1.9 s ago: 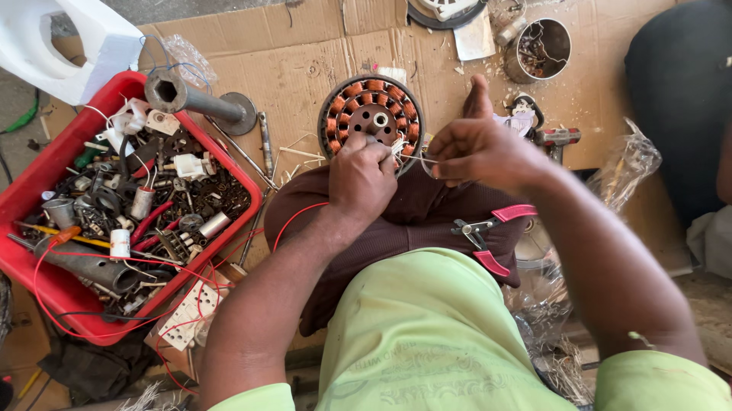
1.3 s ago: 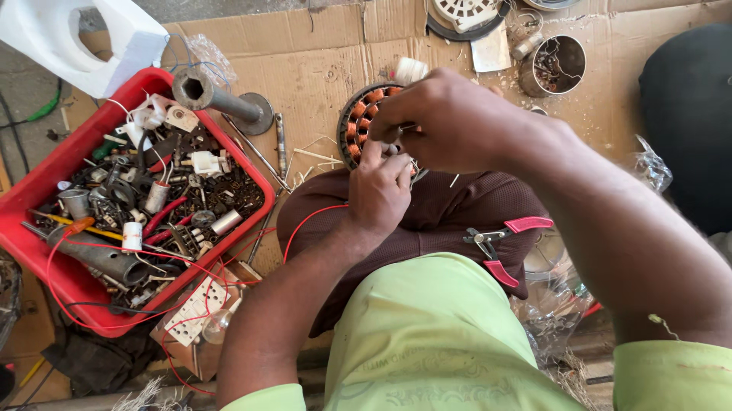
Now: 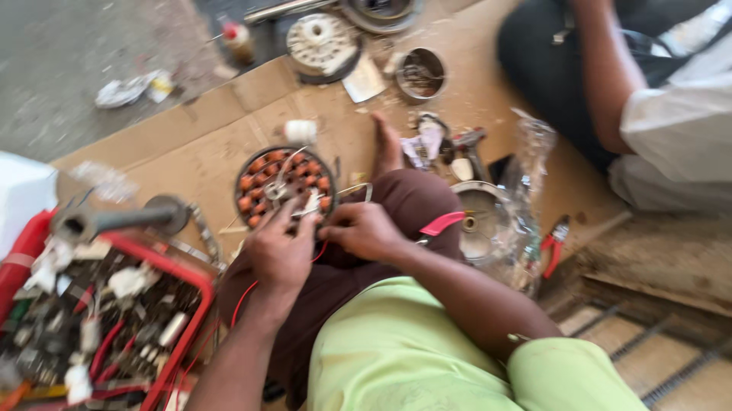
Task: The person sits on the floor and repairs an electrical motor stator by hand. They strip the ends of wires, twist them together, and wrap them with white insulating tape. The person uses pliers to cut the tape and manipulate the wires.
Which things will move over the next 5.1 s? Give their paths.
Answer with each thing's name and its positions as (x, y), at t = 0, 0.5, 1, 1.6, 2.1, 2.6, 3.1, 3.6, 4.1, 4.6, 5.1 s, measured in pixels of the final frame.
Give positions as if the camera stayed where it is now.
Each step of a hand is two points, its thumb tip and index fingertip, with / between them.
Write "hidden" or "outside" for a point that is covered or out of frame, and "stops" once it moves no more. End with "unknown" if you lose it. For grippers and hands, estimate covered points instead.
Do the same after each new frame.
white binding thread: (293, 160) (336, 208) (348, 200) (321, 199) (317, 207) (310, 204) (324, 198) (326, 197) (320, 196) (318, 194) (318, 201)
bundle of sleeved coloured lead wires: (309, 207) (320, 203) (321, 206) (317, 216) (314, 223) (318, 215) (321, 207) (322, 209) (321, 211) (320, 209) (314, 209)
left hand: (311, 212)/(297, 195) (312, 209)/(302, 190) (343, 225)/(346, 206) (311, 210)/(307, 202) (286, 211)/(307, 235) (310, 219)/(315, 213) (306, 213)/(319, 186) (304, 214)/(309, 213) (307, 226)/(307, 225) (312, 218)/(309, 219) (328, 203)/(312, 205)
right hand: (323, 234)/(328, 229) (357, 216)/(355, 216) (355, 229)/(356, 220) (325, 220)/(321, 212) (327, 215)/(324, 210) (322, 221)/(321, 213) (335, 200)/(331, 196) (339, 192)/(334, 187) (333, 192)/(328, 188) (331, 190)/(326, 185) (331, 203)/(326, 196)

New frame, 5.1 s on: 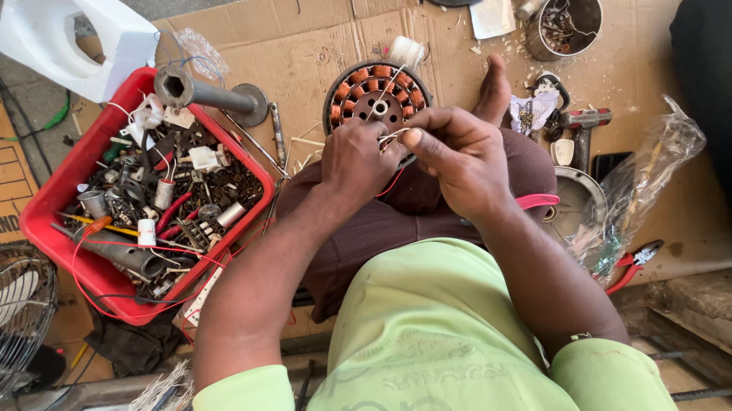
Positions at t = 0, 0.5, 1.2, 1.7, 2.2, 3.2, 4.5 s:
white binding thread: (396, 135) (405, 152) (402, 157) (399, 155) (400, 153) (398, 152) (398, 139)
bundle of sleeved coloured lead wires: (385, 143) (399, 137) stops
left hand: (403, 141)/(385, 137) (389, 130)/(383, 133) (391, 129)/(384, 135) (392, 131)/(386, 133) (391, 131)/(386, 134) (386, 137)/(386, 137) (391, 144)/(393, 138)
right hand: (414, 139)/(409, 131) (424, 154)/(424, 152) (419, 163)/(419, 160) (415, 150)/(420, 153) (415, 153)/(420, 154) (416, 149)/(417, 147) (406, 146)/(407, 138)

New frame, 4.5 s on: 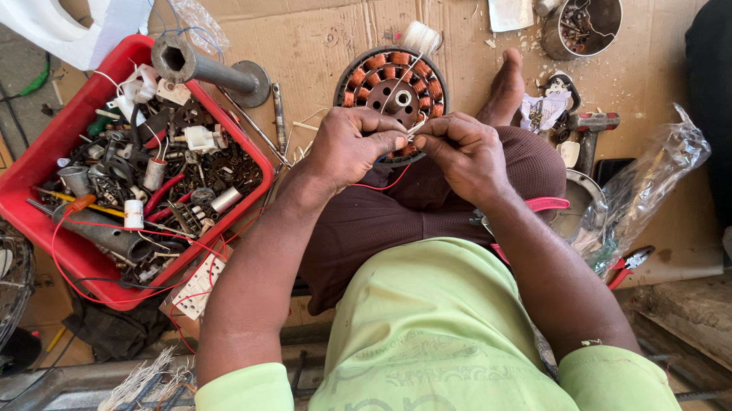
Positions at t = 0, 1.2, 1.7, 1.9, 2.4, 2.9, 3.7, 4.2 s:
white binding thread: (411, 134) (409, 133) (418, 151) (420, 156) (411, 157) (404, 153) (412, 164) (416, 161)
bundle of sleeved coloured lead wires: (412, 130) (414, 130) (409, 134) (410, 134) (411, 135) (410, 134) (407, 145) (410, 141)
left hand: (403, 139)/(405, 132) (408, 129)/(401, 135) (397, 131)/(394, 134) (396, 131)/(395, 132) (398, 131)/(396, 134) (396, 135)/(395, 134) (391, 148)/(401, 133) (392, 149)/(399, 139)
right hand: (419, 141)/(420, 133) (437, 131)/(432, 124) (441, 158)/(444, 155) (435, 164)/(436, 163) (428, 156)/(430, 154) (421, 147)/(427, 145) (410, 126)/(413, 123) (412, 108)/(416, 97)

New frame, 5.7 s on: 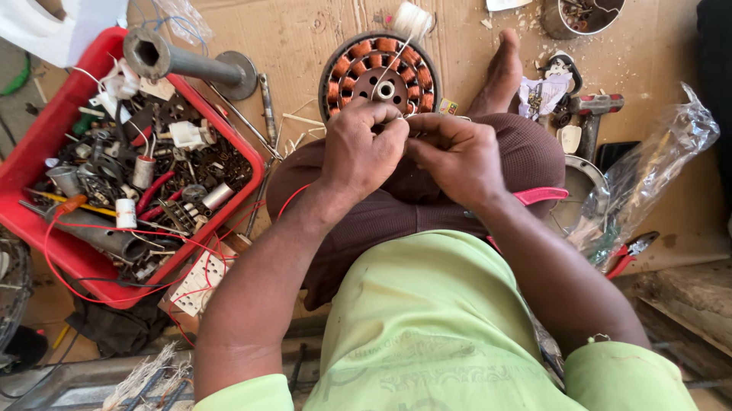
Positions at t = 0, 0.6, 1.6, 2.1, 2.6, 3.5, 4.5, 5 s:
white binding thread: (407, 115) (410, 117) (395, 110) (405, 94) (389, 96) (398, 115) stops
left hand: (396, 120)/(397, 121) (403, 116)/(404, 115) (378, 97)/(380, 89) (403, 43)/(404, 36) (340, 43)/(337, 33) (382, 142)/(385, 128) (384, 135)/(384, 126) (384, 144)/(386, 129)
right hand: (408, 142)/(407, 123) (416, 127)/(422, 117) (413, 139)/(415, 129) (412, 138)/(416, 126) (411, 151)/(413, 141) (427, 139)/(416, 114) (425, 145)/(417, 122) (427, 144)/(418, 121)

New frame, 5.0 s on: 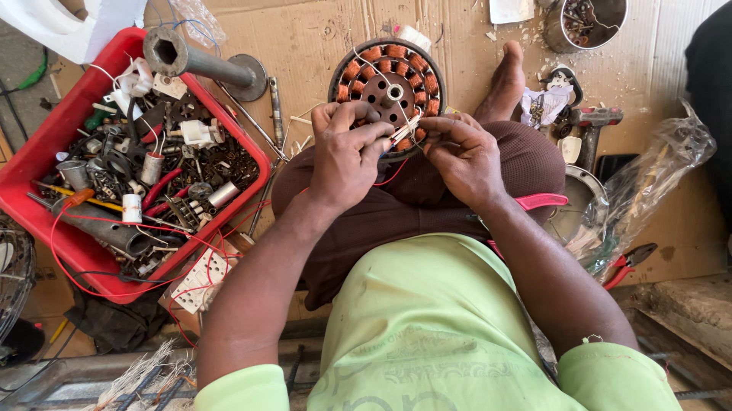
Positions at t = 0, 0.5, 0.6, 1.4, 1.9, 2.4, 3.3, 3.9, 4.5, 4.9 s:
white binding thread: (406, 119) (406, 116) (406, 116) (407, 113) (407, 112) (408, 109) (406, 118) (393, 103) (397, 104) (400, 71)
left hand: (389, 146)/(392, 131) (392, 141)/(392, 132) (394, 140)/(393, 131) (386, 154)/(385, 150) (390, 152)/(389, 148) (392, 153)/(386, 144) (366, 96)/(385, 87) (377, 76)/(383, 60) (404, 77)/(411, 49) outside
right hand: (431, 147)/(423, 124) (431, 146)/(424, 123) (433, 146)/(425, 121) (407, 149)/(414, 134) (403, 147)/(403, 132) (407, 138)/(425, 102) (425, 149)/(427, 133) (419, 147)/(420, 132) (410, 129)/(398, 122) (432, 107)/(422, 103)

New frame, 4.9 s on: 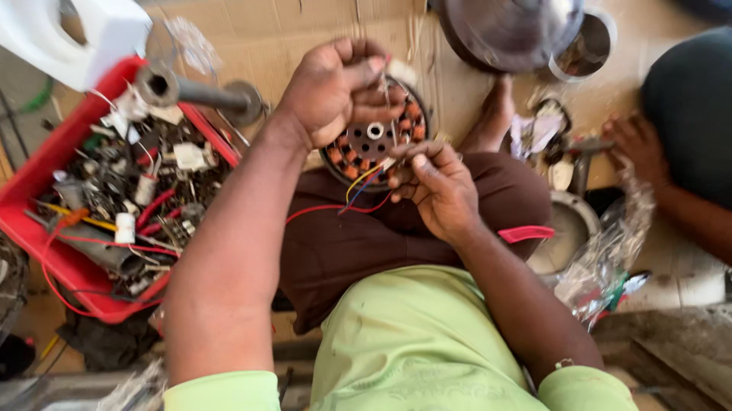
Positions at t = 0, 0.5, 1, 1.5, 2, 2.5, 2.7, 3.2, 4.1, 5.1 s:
white binding thread: (392, 123) (373, 115) (383, 150) (418, 189) (396, 192) (357, 172) (380, 182) (371, 192) (378, 185) (372, 180)
bundle of sleeved coloured lead wires: (384, 166) (384, 166) (384, 166) (384, 166) (384, 166) (384, 166) (366, 180) (360, 176) (359, 171) hidden
left hand: (378, 60)/(385, 56) (344, 37)/(335, 39) (371, 88)/(372, 80) (422, 175)/(423, 168) (383, 208)/(388, 196) (320, 198)/(322, 186) (366, 207)/(380, 185) (366, 188)/(364, 174) (363, 184)/(361, 174) (365, 182)/(363, 181)
right hand: (423, 156)/(414, 152) (407, 150)/(403, 147) (416, 187)/(410, 185) (419, 196)/(412, 193) (420, 192)/(412, 188) (410, 184)/(414, 172) (383, 194)/(386, 179) (374, 200)/(376, 207) (393, 192)/(386, 193) (402, 164)/(390, 166)

